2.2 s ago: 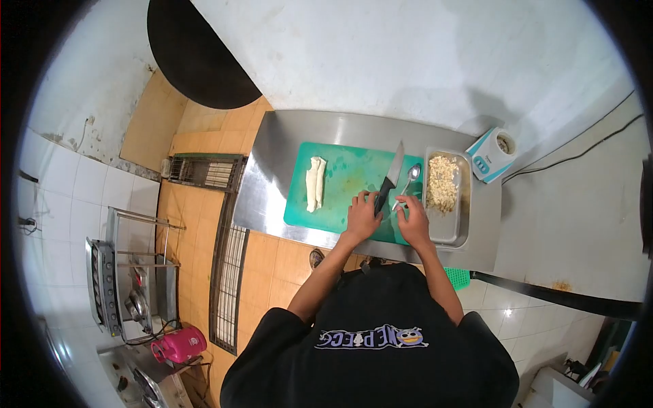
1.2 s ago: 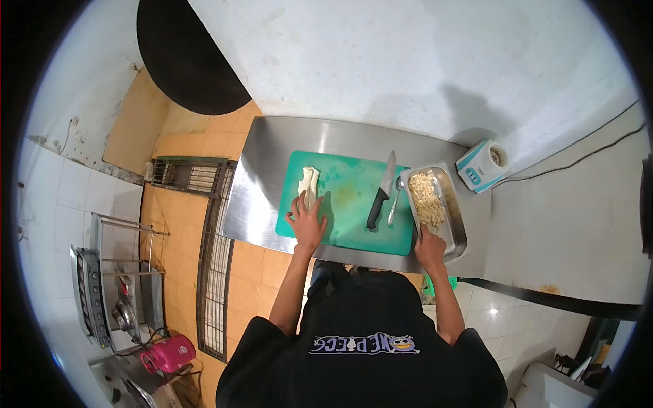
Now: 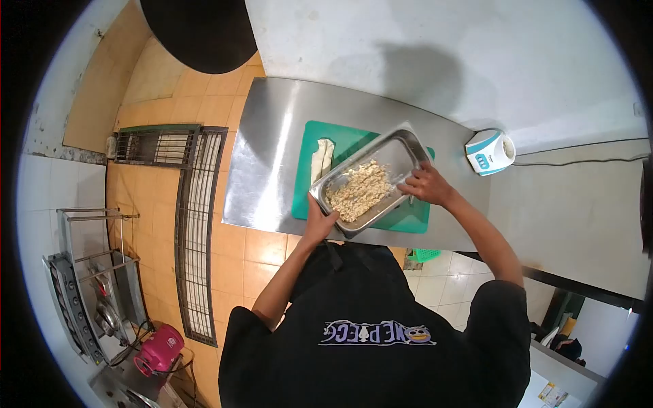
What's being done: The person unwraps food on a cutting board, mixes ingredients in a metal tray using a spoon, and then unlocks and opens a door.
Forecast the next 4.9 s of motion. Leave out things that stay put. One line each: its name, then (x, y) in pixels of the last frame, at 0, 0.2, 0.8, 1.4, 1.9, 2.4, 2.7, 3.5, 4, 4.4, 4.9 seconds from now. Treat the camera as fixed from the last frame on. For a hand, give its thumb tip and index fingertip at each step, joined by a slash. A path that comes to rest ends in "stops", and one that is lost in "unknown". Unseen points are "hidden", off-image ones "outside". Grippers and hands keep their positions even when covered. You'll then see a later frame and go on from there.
metal spoon: (417, 168) (417, 168) (425, 171) (391, 179) (369, 174) (367, 175) (361, 181) (367, 195) (365, 195) (349, 201) (361, 193)
left hand: (334, 209)/(313, 183) (335, 217)/(315, 195) (338, 223)/(317, 202) (334, 215)/(314, 190) (332, 191)/(328, 166) (327, 184)/(337, 163) (329, 186)/(337, 163) (327, 185)/(335, 166) (326, 187)/(334, 171) stops
right hand: (410, 188)/(401, 185) (432, 174)/(433, 166) (430, 186)/(434, 178) (417, 187)/(409, 173) (381, 185)/(377, 180) (381, 186)/(371, 180) (379, 190)/(370, 187) (384, 199)/(374, 196) (381, 199)/(382, 198) (363, 210)/(362, 207) (375, 202)/(375, 201)

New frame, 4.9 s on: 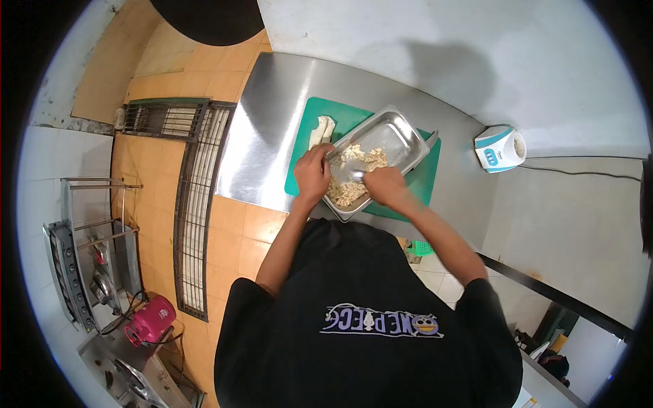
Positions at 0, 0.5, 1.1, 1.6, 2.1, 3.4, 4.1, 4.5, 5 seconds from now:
metal spoon: (360, 175) (365, 166) (357, 162) (360, 163) (369, 158) (369, 176) (345, 180) (356, 182) (354, 193)
right hand: (373, 185)/(373, 185) (376, 172)/(375, 171) (372, 171)/(372, 171) (375, 172)/(362, 161) (383, 161)/(372, 150) (382, 177)/(383, 177) (362, 187)/(364, 188) (373, 184)/(373, 185) (370, 189)/(374, 188)

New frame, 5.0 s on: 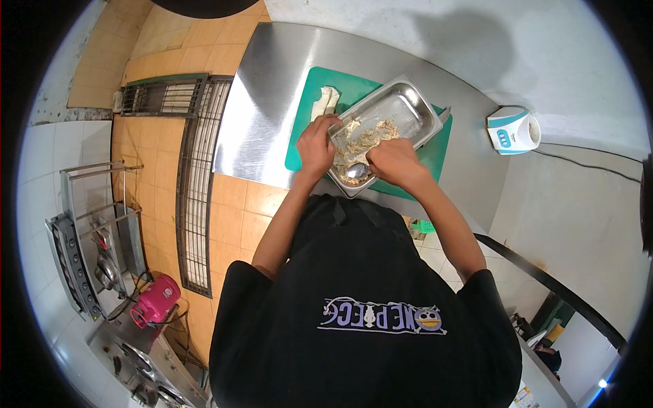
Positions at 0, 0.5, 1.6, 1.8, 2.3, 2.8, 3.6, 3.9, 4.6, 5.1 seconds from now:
metal spoon: (359, 169) (363, 164) (357, 152) (355, 161) (359, 165) (354, 151) (362, 147) (353, 158) (370, 139) (370, 136)
right hand: (377, 166)/(381, 165) (368, 155)/(368, 152) (370, 150)/(376, 146) (366, 152)/(374, 146) (366, 159)/(369, 155) (367, 146)/(370, 146) (372, 145)/(381, 143) (357, 157)/(366, 153) (379, 135)/(389, 133) (375, 133)/(386, 128)

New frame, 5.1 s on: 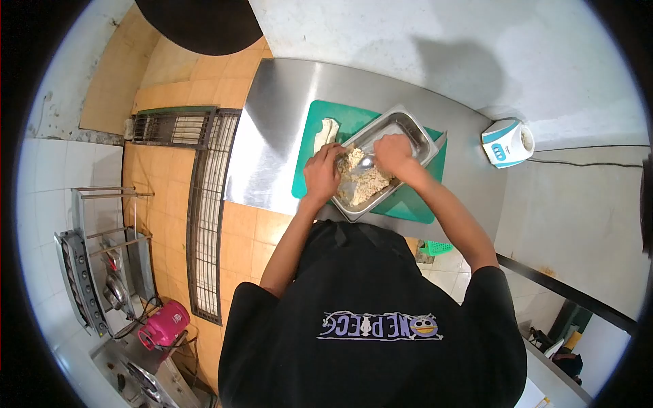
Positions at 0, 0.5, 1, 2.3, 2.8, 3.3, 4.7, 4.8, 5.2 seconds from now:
metal spoon: (368, 162) (372, 163) (364, 163) (355, 173) (362, 157) (379, 160) (385, 176) (382, 171) (394, 167)
right hand: (373, 159)/(383, 154) (382, 158)/(385, 152) (374, 158)/(377, 153) (357, 172)/(368, 166) (366, 163)/(376, 158) (401, 170)/(397, 165) (411, 180)/(398, 173) (409, 180)/(396, 169) (411, 187)/(406, 174)

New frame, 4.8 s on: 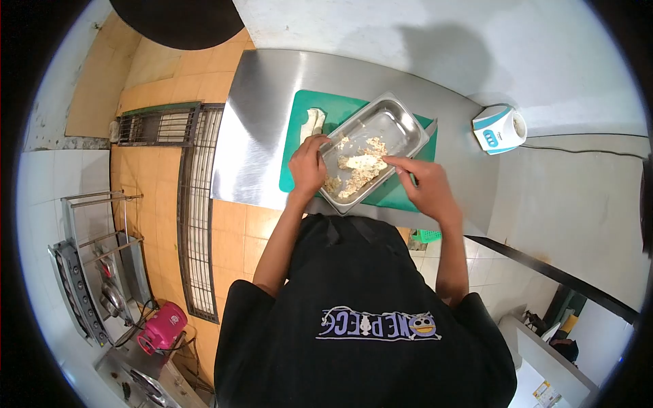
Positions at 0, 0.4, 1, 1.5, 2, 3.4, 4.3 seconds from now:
metal spoon: (371, 162) (384, 157) (389, 147) (367, 170) (398, 138) (389, 127) (364, 149)
right hand: (400, 171)/(387, 160) (402, 177)/(397, 164) (407, 152)/(401, 149) (382, 172)/(376, 170) (424, 155)/(414, 143) (405, 138)/(400, 128) (391, 157)/(377, 150)

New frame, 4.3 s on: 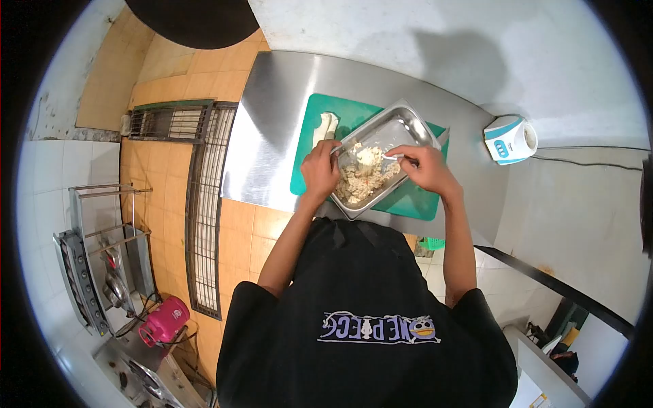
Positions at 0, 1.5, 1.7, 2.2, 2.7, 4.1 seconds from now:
rectangular metal tray: (380, 160) (380, 160) (382, 159) (387, 154) (393, 150) (397, 151)
metal spoon: (377, 156) (387, 165) (366, 174) (383, 158) (372, 167) (371, 175)
left hand: (336, 154)/(338, 145) (337, 158)/(340, 142) (329, 176)/(327, 152) (345, 199)/(343, 171) (363, 200)/(355, 160) (361, 199)/(347, 149)
right hand: (403, 165)/(389, 157) (405, 168)/(398, 165) (389, 176)/(383, 172) (402, 159)/(403, 160) (390, 178)/(383, 173) (385, 182)/(384, 179)

